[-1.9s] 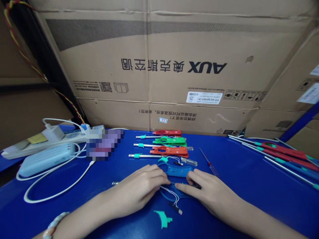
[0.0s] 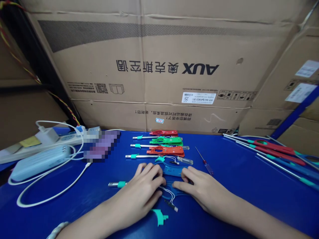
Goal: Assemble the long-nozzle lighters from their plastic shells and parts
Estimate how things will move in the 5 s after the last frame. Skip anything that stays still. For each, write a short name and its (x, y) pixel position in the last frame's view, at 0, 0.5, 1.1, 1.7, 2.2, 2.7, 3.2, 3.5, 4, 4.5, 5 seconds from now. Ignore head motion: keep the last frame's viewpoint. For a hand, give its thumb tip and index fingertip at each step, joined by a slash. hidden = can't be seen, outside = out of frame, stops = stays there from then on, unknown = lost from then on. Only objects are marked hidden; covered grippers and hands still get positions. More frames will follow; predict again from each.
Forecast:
blue lighter body with metal nozzle: (170, 189) (171, 189) (171, 190) (172, 194) (171, 194) (171, 193) (171, 194) stops
green plastic trigger: (160, 216) (160, 216) (160, 216) (160, 216) (160, 216) (160, 216) (160, 216) (160, 216) (160, 216) (161, 217) (163, 198)
black piezo igniter with wires: (172, 206) (172, 206) (172, 206) (174, 209) (176, 199) (175, 190) (176, 189) (173, 191) (174, 193) stops
green nozzle collar: (122, 185) (122, 184) (121, 186) (119, 191) (119, 190) (119, 190) (119, 190) (119, 190) (118, 190) hidden hidden
left hand: (159, 189)/(166, 190) (164, 193)/(171, 188) (161, 194)/(170, 191) (163, 197)/(173, 190) (162, 198)/(172, 187) (162, 199)/(172, 188) (163, 200)/(169, 195) (164, 199)/(167, 193) (164, 200)/(167, 194) (160, 217)/(167, 206) (160, 193)/(165, 197)
right hand: (188, 186)/(173, 186) (188, 187)/(173, 186) (189, 185)/(181, 190) (181, 213)/(181, 210) (183, 198)/(183, 205) (182, 188)/(183, 195) (183, 187)/(182, 193) (182, 189)/(180, 194) (181, 191)/(181, 196) stops

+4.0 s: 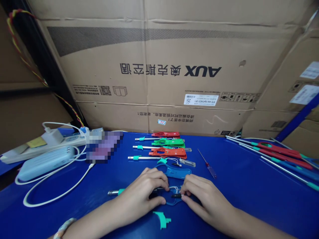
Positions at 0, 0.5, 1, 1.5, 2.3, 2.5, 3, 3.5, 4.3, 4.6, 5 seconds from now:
green plastic trigger: (162, 220) (164, 220) (166, 200) (165, 196) (172, 196) stops
left hand: (166, 202)/(170, 196) (163, 220)/(171, 209) (163, 195)/(168, 199) (164, 195)/(166, 196) (170, 192)/(174, 197) (170, 192)/(173, 196) (171, 193)/(175, 196) (171, 191)/(175, 196) (168, 186)/(172, 193) stops

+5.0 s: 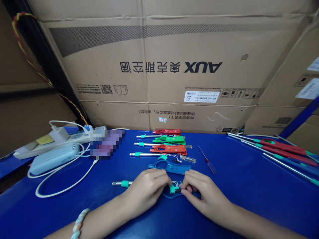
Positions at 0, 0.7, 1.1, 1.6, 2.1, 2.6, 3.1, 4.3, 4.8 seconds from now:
blue lighter body with metal nozzle: (173, 190) (175, 189) (175, 190) (176, 190) (178, 187) stops
green nozzle collar: (125, 183) (125, 184) (124, 185) (124, 185) (128, 174) (127, 177) (125, 181) stops
left hand: (167, 181)/(171, 189) (172, 191)/(172, 190) (171, 192)/(169, 195) (171, 195)/(171, 193) (169, 193)/(171, 189) (168, 187)/(172, 184) (167, 185)/(170, 186) (173, 195)/(182, 188) (171, 193)/(182, 188)
right hand: (185, 188)/(186, 196) (184, 188)/(187, 197) (186, 193)/(182, 198) (185, 197)/(183, 197) (192, 170)/(187, 172) (190, 175)/(188, 171) (191, 184)/(193, 185) (194, 182)/(195, 186) (191, 170)/(190, 170)

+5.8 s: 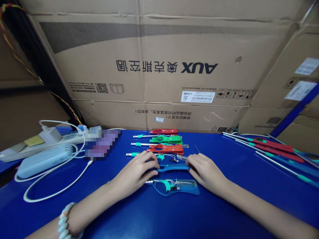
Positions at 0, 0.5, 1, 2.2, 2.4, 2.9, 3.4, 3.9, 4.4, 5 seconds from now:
blue lighter body with metal nozzle: (173, 187) (173, 187) (173, 187) (173, 187) (173, 187) (173, 187) (171, 189) (171, 189) (169, 188) (170, 181)
blue shell cover: (171, 167) (172, 168) (178, 184) (177, 172) (174, 174) (175, 183) (175, 185) (175, 187) (174, 185) (173, 178)
left hand: (157, 170)/(160, 172) (157, 169)/(158, 173) (159, 188)/(165, 189) (149, 169)/(164, 160) (146, 169)/(163, 161) (156, 184)/(161, 179) (155, 187)/(159, 182) (153, 187)/(156, 185) (156, 184)/(158, 183) (156, 178)/(157, 181)
right hand: (190, 165)/(188, 169) (187, 178)/(182, 163) (195, 189)/(185, 181) (190, 177)/(179, 170) (194, 177)/(179, 172) (191, 188)/(181, 179) (188, 190)/(178, 181) (185, 192)/(177, 182) (186, 196)/(185, 186) (182, 184)/(185, 185)

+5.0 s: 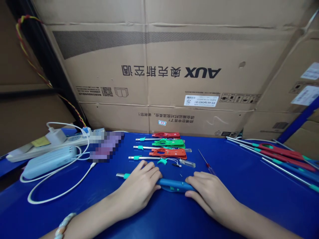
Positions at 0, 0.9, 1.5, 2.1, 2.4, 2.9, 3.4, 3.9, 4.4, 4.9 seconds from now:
blue lighter body with metal nozzle: (173, 187) (173, 193) (180, 179) (173, 197) (173, 200) (175, 203) (171, 181) (168, 194) (168, 192) (168, 191)
blue shell cover: (176, 184) (177, 192) (183, 177) (176, 194) (176, 198) (176, 202) (173, 180) (174, 190) (174, 188) (174, 187)
green nozzle collar: (127, 176) (129, 180) (146, 167) (165, 194) (165, 198) (167, 203) (154, 176) hidden hidden hidden
left hand: (159, 183)/(159, 186) (168, 189)/(168, 187) (147, 173)/(152, 164) (162, 197)/(160, 200) (164, 201)/(160, 204) (165, 206)/(163, 204) (156, 177)/(150, 183) (161, 196)/(168, 195) (159, 194)/(171, 191) (165, 192)/(168, 193)
right hand: (186, 191)/(188, 192) (183, 202)/(181, 197) (191, 184)/(192, 185) (195, 196)/(181, 189) (186, 204)/(181, 190) (182, 207)/(183, 194) (185, 190)/(181, 179) (186, 181)/(182, 179) (187, 174)/(185, 181) (180, 179)/(182, 186)

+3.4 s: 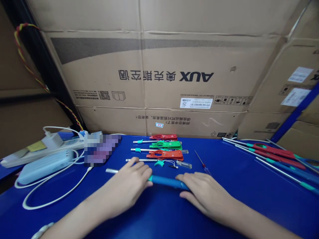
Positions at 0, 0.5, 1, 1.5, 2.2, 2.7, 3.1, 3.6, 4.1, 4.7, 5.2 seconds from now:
blue lighter body with metal nozzle: (165, 182) (164, 194) (164, 192) (165, 192) (165, 192) stops
blue shell cover: (169, 182) (171, 192) (170, 190) (170, 188) stops
left hand: (152, 179)/(147, 185) (158, 197)/(164, 197) (156, 195)/(167, 192) (162, 194)/(165, 194) (162, 193)/(164, 194) (162, 192)/(166, 194) (163, 192)/(165, 193) (162, 195)/(167, 193) stops
right hand: (181, 191)/(177, 180) (181, 182)/(178, 181) (183, 175)/(181, 182) (176, 180)/(178, 188) (179, 182)/(178, 189) (178, 183)/(177, 189) (180, 182)/(176, 185) (179, 182)/(177, 186) (180, 183)/(178, 185) (180, 183)/(178, 186) (182, 185)/(179, 190)

